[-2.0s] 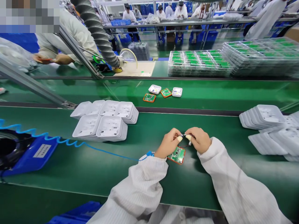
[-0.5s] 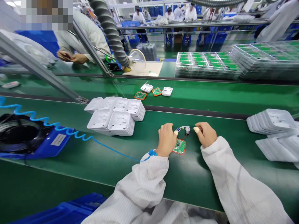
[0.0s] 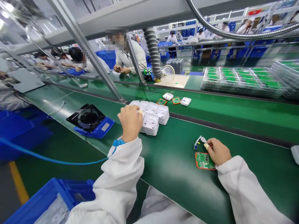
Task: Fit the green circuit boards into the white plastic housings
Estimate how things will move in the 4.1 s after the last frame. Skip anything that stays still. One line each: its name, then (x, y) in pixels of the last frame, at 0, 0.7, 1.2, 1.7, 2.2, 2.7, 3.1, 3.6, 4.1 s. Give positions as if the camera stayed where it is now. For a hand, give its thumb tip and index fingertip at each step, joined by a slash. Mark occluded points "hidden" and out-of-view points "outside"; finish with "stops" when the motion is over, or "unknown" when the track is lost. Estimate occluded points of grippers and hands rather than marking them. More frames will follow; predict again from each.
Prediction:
green circuit board in orange-rimmed panel: (205, 161) (208, 159) (218, 159) (214, 162) (223, 150) (223, 150) (223, 150) (223, 150) (218, 147)
white plastic housing: (139, 117) (139, 108) (209, 148) (205, 149) (203, 147) (203, 147) (202, 148) (202, 145) (209, 147)
small white and blue wired valve: (200, 140) (204, 141) (210, 145) (206, 148) hidden hidden hidden (203, 146) hidden
left hand: (140, 113)/(140, 111) (137, 110)/(138, 107) (202, 146)/(208, 135) (202, 144)/(205, 141) (199, 140)/(201, 140) (199, 141)/(202, 140) (198, 141)/(202, 140) (196, 139)/(200, 137) (202, 141)/(206, 139)
right hand: (207, 145)/(208, 145) (212, 144)/(208, 141) (218, 146)/(212, 141) (209, 145)/(207, 143) (204, 148)/(202, 149) (206, 148)/(204, 148) (204, 149)/(202, 150) (206, 150)/(206, 149) (204, 150)/(211, 142)

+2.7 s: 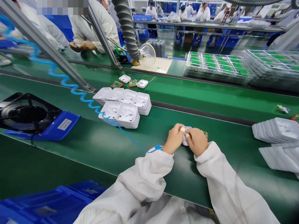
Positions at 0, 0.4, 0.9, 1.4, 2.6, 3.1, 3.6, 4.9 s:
green circuit board in orange-rimmed panel: (205, 136) (205, 136) (205, 136) (200, 134) (197, 90) stops
white plastic housing: (186, 136) (186, 137) (185, 135) (193, 136) (208, 81) stops
green circuit board in orange-rimmed panel: hidden (293, 113) (293, 113) (293, 113) (293, 113) (293, 113) (293, 113) (204, 128)
small white and blue wired valve: (283, 109) (283, 109) (283, 109) (283, 109) (283, 109) (283, 109) (223, 91) (212, 127)
left hand: (182, 129)/(185, 128) (182, 130)/(185, 129) (180, 128)/(183, 126) (185, 130)/(189, 127) (181, 126)/(183, 123) (188, 129)/(192, 128) (188, 128)/(192, 127) (191, 135)/(194, 134)
right hand: (189, 135)/(187, 136) (187, 137)/(186, 138) (189, 137)/(189, 136) (187, 138)/(194, 129) (197, 110)/(199, 106) (217, 107)/(215, 105) (224, 97)/(224, 96) (209, 132)/(206, 131)

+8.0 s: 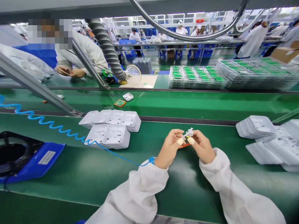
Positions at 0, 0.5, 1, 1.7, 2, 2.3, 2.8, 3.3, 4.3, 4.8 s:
green circuit board in orange-rimmed panel: (184, 144) (183, 148) (193, 154) (187, 152) (188, 153) (188, 159) (188, 159) (188, 159) (191, 162) (190, 163)
white plastic housing: (96, 134) (96, 134) (96, 134) (96, 134) (96, 134) (96, 134) (87, 137) (116, 122) (181, 147) (179, 150)
small white and blue wired valve: (188, 134) (185, 137) (193, 134) (188, 135) (185, 134) (184, 139) (182, 141) (180, 144) (183, 148) (181, 149)
left hand: (183, 138)/(182, 133) (182, 144)/(182, 142) (189, 141)/(190, 139) (182, 142)/(184, 140) (183, 140)/(183, 139) (153, 140)/(154, 135) (103, 129)/(102, 128) (120, 126)/(123, 124) (178, 151)/(180, 136) (178, 149)/(180, 140)
right hand: (189, 140)/(188, 136) (189, 142)/(188, 139) (196, 138)/(194, 137) (191, 137)/(189, 137) (188, 137)/(186, 137) (187, 142)/(184, 139) (186, 145)/(183, 140) (185, 146)/(182, 143) (189, 144)/(183, 141) (185, 146)/(181, 144)

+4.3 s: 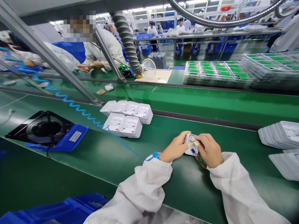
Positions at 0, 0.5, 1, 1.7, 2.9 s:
green circuit board in orange-rimmed panel: (201, 161) (199, 162) (199, 162) hidden (205, 145)
left hand: (188, 147)/(192, 133) (188, 146)/(191, 137) (190, 147)/(192, 141) (183, 138)/(186, 136) (183, 139)/(186, 138)
right hand: (200, 143)/(195, 138) (197, 144)/(192, 141) (197, 145)/(195, 141) (190, 144)/(189, 143) (189, 146)/(188, 149)

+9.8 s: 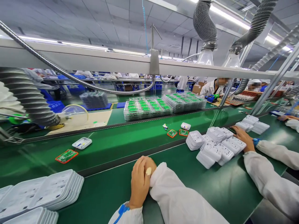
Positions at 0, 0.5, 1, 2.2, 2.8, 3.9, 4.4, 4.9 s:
green circuit board in orange-rimmed panel: (172, 133) (166, 133) (155, 144) (145, 200) (145, 200) (145, 200) (145, 200) (147, 199)
white plastic housing: hidden hidden hidden hidden outside outside outside (76, 197)
small white and blue wired valve: (165, 126) (165, 126) (156, 135) (155, 170) (140, 178) (133, 175) (133, 182) (123, 190)
left hand: (147, 169)/(148, 160) (149, 165)/(146, 157) (142, 162)/(143, 159) (144, 176)/(142, 176) (144, 176)/(145, 179) (136, 188)/(138, 188) outside (79, 196)/(85, 181)

